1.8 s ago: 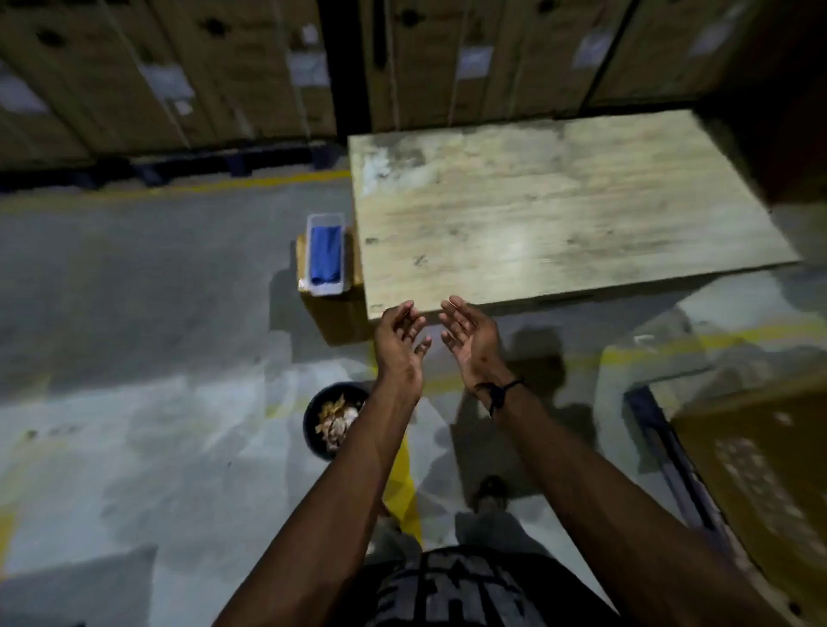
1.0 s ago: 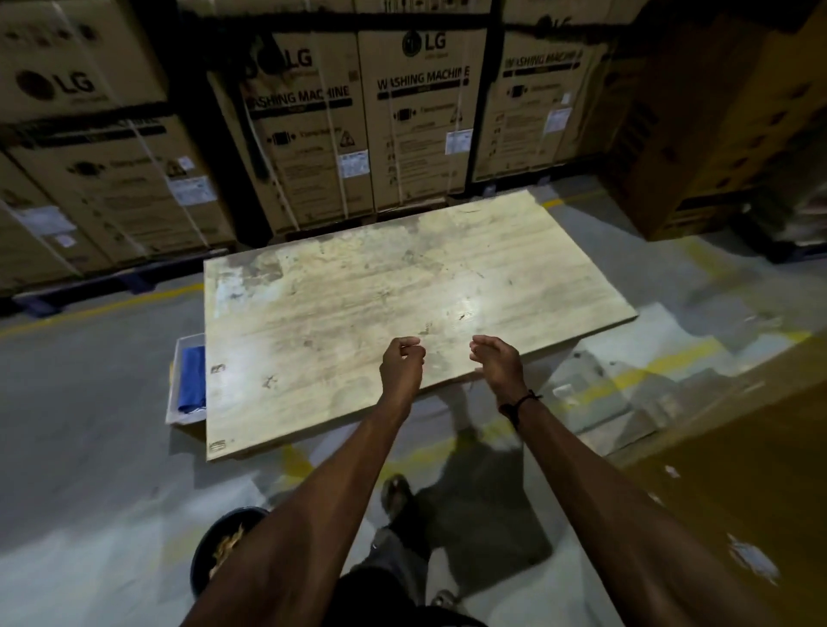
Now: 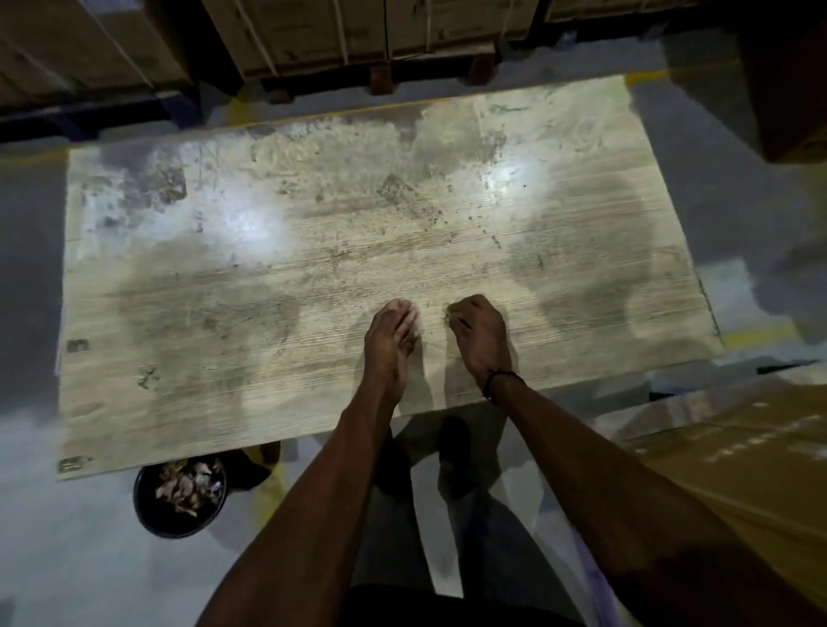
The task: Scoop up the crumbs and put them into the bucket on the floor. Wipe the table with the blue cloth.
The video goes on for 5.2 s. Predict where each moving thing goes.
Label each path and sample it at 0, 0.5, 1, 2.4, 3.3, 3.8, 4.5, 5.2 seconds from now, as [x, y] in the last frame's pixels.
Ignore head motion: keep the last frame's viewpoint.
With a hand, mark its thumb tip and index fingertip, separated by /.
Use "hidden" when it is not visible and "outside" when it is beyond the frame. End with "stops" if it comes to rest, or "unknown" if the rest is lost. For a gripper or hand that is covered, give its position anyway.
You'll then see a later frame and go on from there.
small crumbs: [450, 315] [438, 317] [394, 328] outside hidden hidden hidden hidden
left hand: [399, 310]/[404, 305] [399, 312]/[409, 305] [366, 310]/[395, 291] outside [86, 538]/[125, 520] [24, 493]/[31, 495] outside/[21, 358] [19, 335]/[66, 326]
right hand: [458, 323]/[453, 316] [440, 316]/[439, 316] [407, 334]/[394, 323] outside [129, 493]/[152, 493] [65, 443]/[58, 459] [52, 299]/[100, 304] [72, 263]/[123, 287]

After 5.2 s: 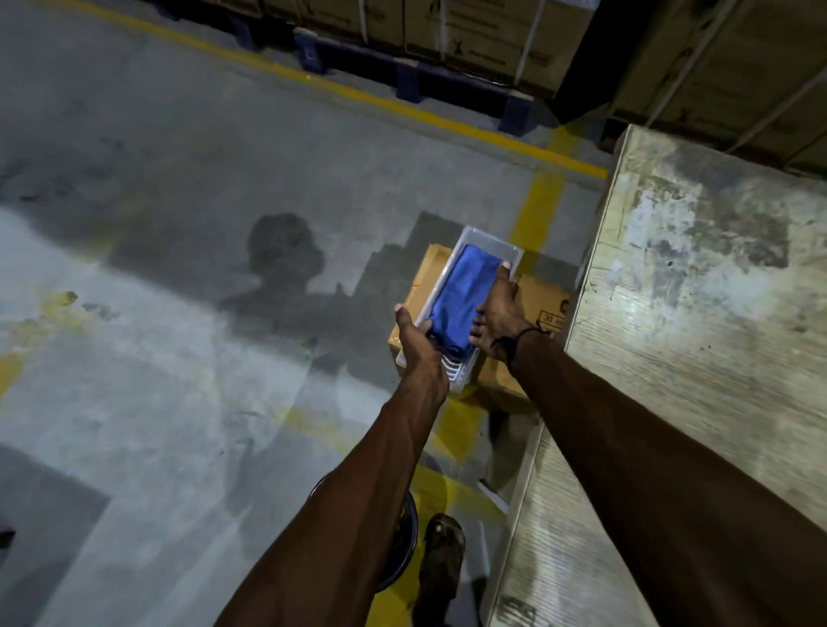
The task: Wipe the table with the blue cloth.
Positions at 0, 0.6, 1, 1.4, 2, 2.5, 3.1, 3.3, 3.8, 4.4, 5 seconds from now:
blue cloth: [464, 300] [473, 278] [538, 273] [741, 573] hidden hidden hidden hidden hidden hidden outside
left hand: [407, 302]/[445, 316] [394, 277]/[454, 282] [414, 306]/[458, 323] unknown
right hand: [509, 252]/[487, 290] [481, 263]/[459, 277] [540, 258]/[528, 241] outside unknown

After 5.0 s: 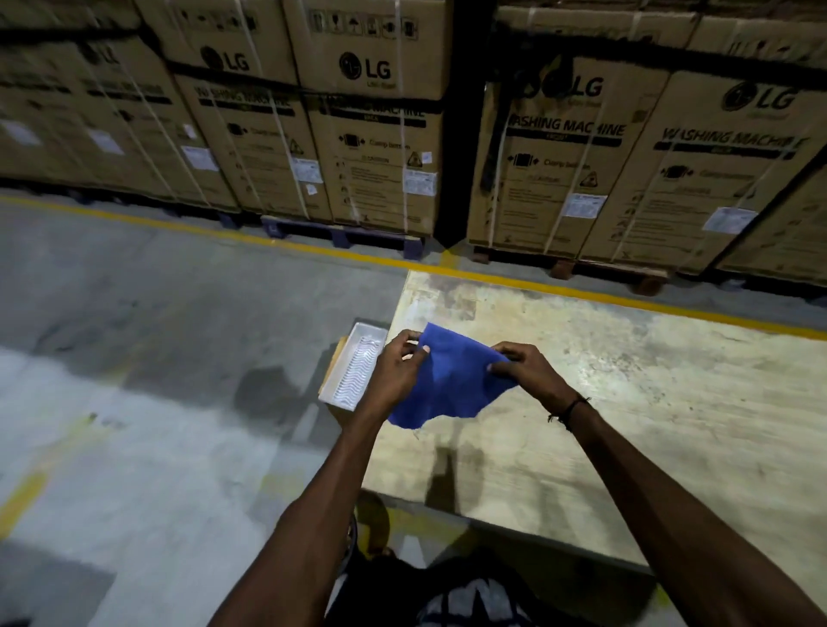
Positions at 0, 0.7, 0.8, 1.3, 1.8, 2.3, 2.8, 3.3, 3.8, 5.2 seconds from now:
blue cloth: [448, 376] [431, 432] [432, 427] [426, 425] [426, 432] [461, 407] [472, 351] [470, 300] [483, 306] [556, 380]
left hand: [422, 350]/[427, 346] [386, 431]/[401, 400] [387, 430]/[398, 401] [396, 439]/[402, 408] [372, 430]/[370, 405] [396, 393]/[393, 371] [415, 334]/[411, 316] [415, 327]/[410, 307] [416, 326]/[410, 306] [418, 331]/[411, 313]
right hand: [491, 370]/[488, 368] [470, 411]/[468, 400] [475, 416]/[470, 398] [424, 435]/[427, 408] [403, 439]/[413, 415] [434, 400]/[451, 380] [445, 347]/[457, 328] [445, 296]/[455, 281] [458, 305]/[467, 289] [526, 372]/[538, 353]

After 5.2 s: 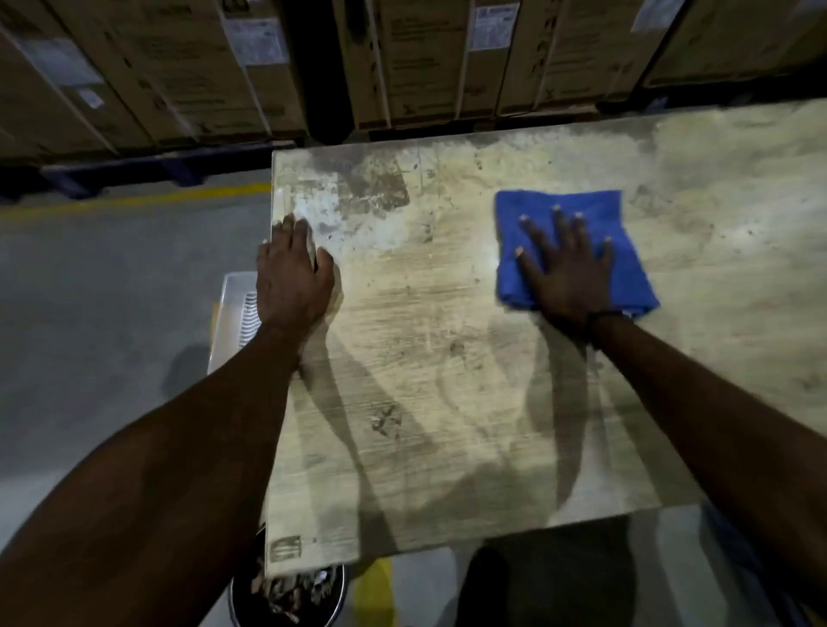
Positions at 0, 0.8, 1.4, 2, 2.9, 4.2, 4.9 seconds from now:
blue cloth: [570, 253] [560, 358] [643, 379] [536, 284] [526, 435] [704, 395] [643, 279]
left hand: [320, 248]/[298, 221] [350, 363]/[325, 322] [350, 363]/[326, 323] [343, 361]/[323, 320] [345, 363]/[326, 323] [545, 355]/[521, 315] [535, 309]/[506, 274]
right hand: [519, 257]/[526, 222] [502, 359]/[518, 314] [581, 367]/[600, 326] [479, 284]/[495, 248] [474, 461]/[469, 407] [650, 409]/[635, 362] [595, 297]/[581, 262]

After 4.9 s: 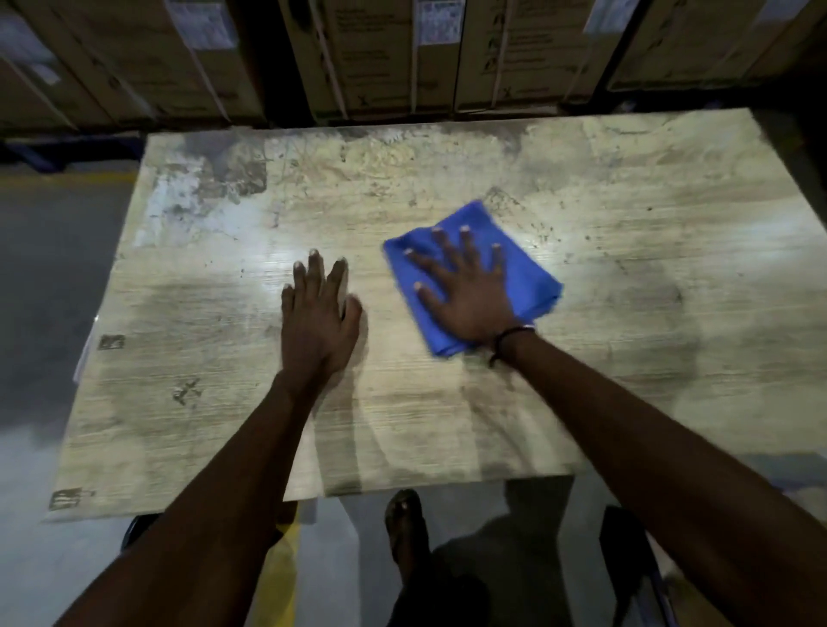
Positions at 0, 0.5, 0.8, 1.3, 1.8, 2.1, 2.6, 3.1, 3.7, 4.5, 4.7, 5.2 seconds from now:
blue cloth: [470, 277] [468, 203] [495, 165] [373, 159] [514, 191] [512, 240] [447, 346] [534, 348] [652, 384] [626, 360] [661, 325] [618, 234]
left hand: [350, 299]/[335, 264] [358, 217]/[343, 190] [356, 215]/[343, 187] [356, 218]/[341, 192] [358, 216]/[345, 186] [357, 217]/[344, 188] [356, 228]/[341, 201] [362, 339]/[351, 302] [381, 356]/[362, 316] [532, 278]/[526, 242] [524, 249]/[517, 217] [531, 196]/[515, 167]
right hand: [421, 291]/[419, 258] [420, 201]/[423, 172] [450, 163]/[456, 137] [334, 172]/[324, 149] [465, 186]/[476, 158] [468, 251]/[464, 216] [397, 360]/[392, 314] [477, 335]/[495, 297] [596, 362]/[616, 326] [571, 353]/[580, 309] [607, 318]/[614, 281] [576, 244]/[574, 208]

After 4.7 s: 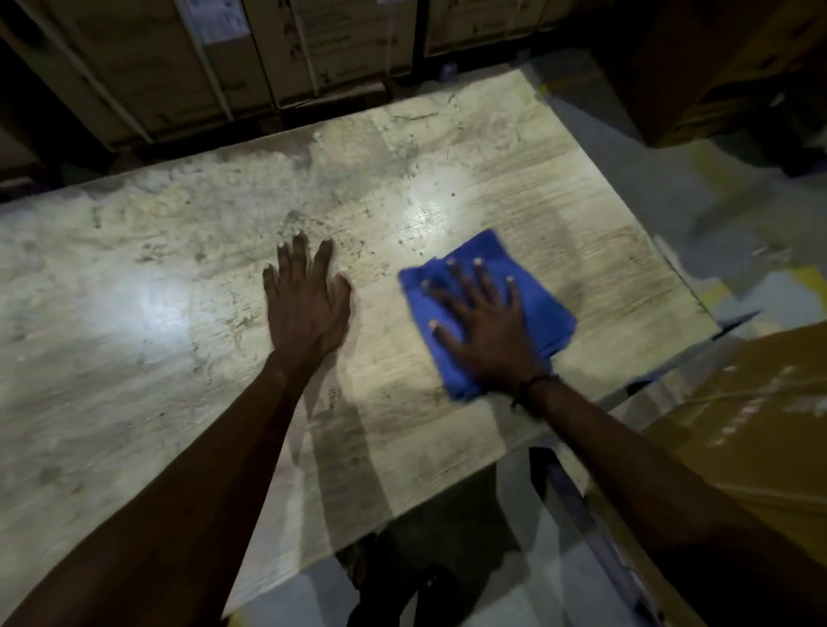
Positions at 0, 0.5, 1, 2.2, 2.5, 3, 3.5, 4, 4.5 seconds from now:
blue cloth: [485, 313] [428, 231] [373, 153] [462, 209] [529, 293] [515, 374] [596, 297] [619, 242] [566, 165]
left hand: [338, 275]/[322, 241] [332, 213]/[309, 183] [330, 203]/[306, 175] [339, 202]/[311, 173] [355, 209]/[314, 177] [405, 280]/[381, 246] [502, 312]/[479, 273] [457, 217]/[426, 188] [431, 168]/[402, 141]
right hand: [437, 322]/[436, 281] [391, 252]/[380, 215] [327, 168]/[322, 138] [415, 223]/[413, 185] [480, 307]/[478, 266] [462, 390]/[459, 341] [543, 297]/[554, 257] [573, 230]/[585, 200] [540, 153]/[549, 127]

